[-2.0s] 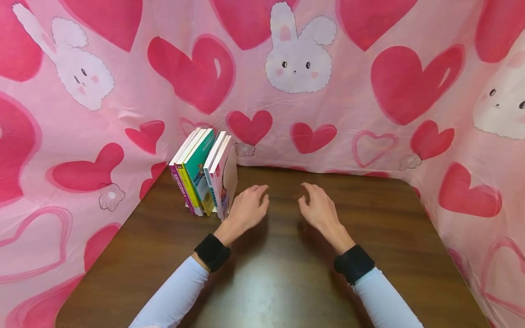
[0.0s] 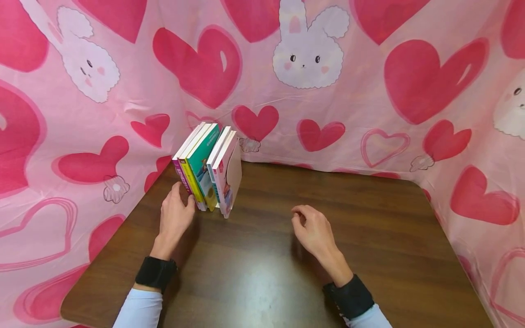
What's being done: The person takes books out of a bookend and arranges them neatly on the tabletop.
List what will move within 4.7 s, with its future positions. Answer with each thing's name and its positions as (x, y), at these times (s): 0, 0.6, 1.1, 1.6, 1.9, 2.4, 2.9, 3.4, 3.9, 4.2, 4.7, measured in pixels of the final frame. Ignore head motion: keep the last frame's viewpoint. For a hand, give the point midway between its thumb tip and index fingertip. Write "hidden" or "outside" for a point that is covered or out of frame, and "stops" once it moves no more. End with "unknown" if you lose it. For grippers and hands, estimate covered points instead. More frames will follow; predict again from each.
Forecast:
magenta fairy tale book: (184, 175) (184, 175) (183, 175) (182, 176) (182, 177) (179, 181) (179, 182) (179, 183) (179, 182) (179, 184) (178, 186)

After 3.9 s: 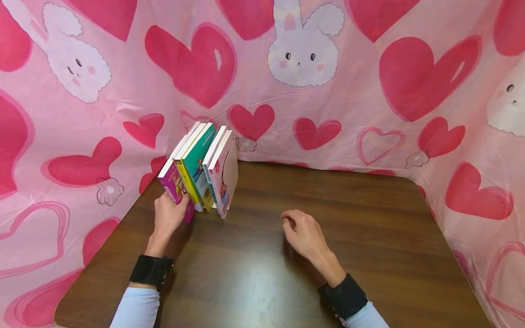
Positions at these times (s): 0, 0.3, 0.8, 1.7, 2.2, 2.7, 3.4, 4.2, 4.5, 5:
magenta fairy tale book: (175, 183) (175, 185) (173, 187) (165, 194) (162, 201) (165, 209) (181, 212) (205, 217) (215, 217) (227, 215)
left hand: (181, 190) (180, 193) (176, 198) (162, 210) (159, 219) (161, 231) (179, 234) (201, 236) (212, 235) (223, 231)
right hand: (284, 221) (284, 221) (283, 221) (281, 221) (280, 223) (279, 223) (278, 223) (277, 223) (275, 222) (275, 215)

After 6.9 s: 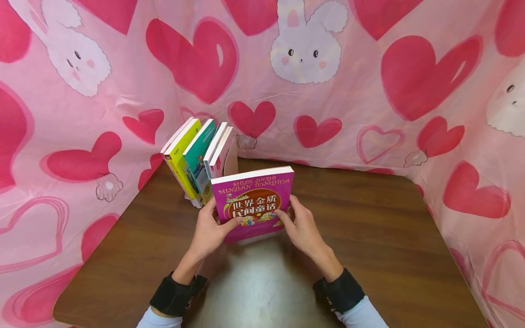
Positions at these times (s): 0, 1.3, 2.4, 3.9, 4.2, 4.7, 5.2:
magenta fairy tale book: (253, 206) (268, 193) (281, 192) (287, 198) stops
left hand: (237, 207) (240, 189) (256, 184) (268, 190) (268, 191) (270, 192) (276, 197)
right hand: (277, 206) (290, 196) (303, 194) (305, 201) stops

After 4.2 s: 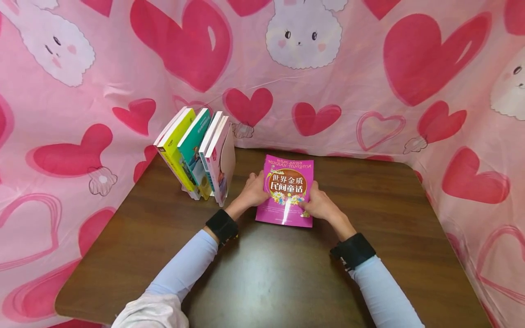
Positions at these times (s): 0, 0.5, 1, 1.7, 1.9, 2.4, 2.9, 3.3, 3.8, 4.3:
left hand: (266, 183) (268, 184) (275, 189) (275, 193) (275, 194) (275, 194) (271, 192) stops

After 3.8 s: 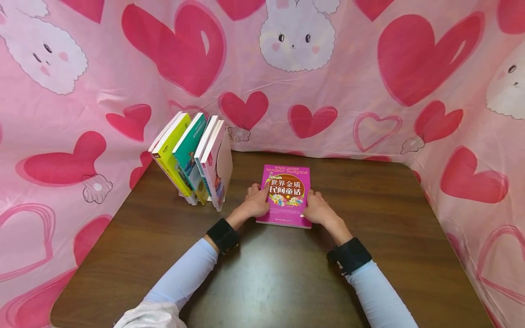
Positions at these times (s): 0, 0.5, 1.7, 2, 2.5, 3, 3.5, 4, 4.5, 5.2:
light pink book with illustrated houses: (162, 164) (162, 164) (162, 164) (162, 164) (162, 164) (162, 164) (165, 167) (164, 168) (162, 173) (162, 176)
left hand: (270, 194) (268, 196) (221, 215) (194, 206) (168, 186) (171, 178) (172, 175) (169, 178) (168, 182) (169, 184)

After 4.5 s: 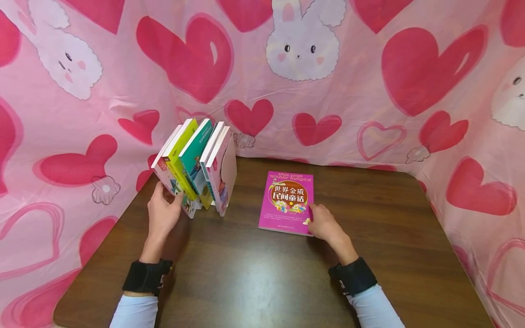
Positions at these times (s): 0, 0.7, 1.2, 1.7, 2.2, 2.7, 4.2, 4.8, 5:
light pink book with illustrated houses: (168, 176) (168, 179) (168, 180) (166, 185) (164, 191) (163, 196) (158, 213) (169, 217) (173, 218)
left hand: (173, 185) (174, 187) (176, 184) (173, 190) (168, 199) (164, 204) (156, 223) (167, 227) (170, 228)

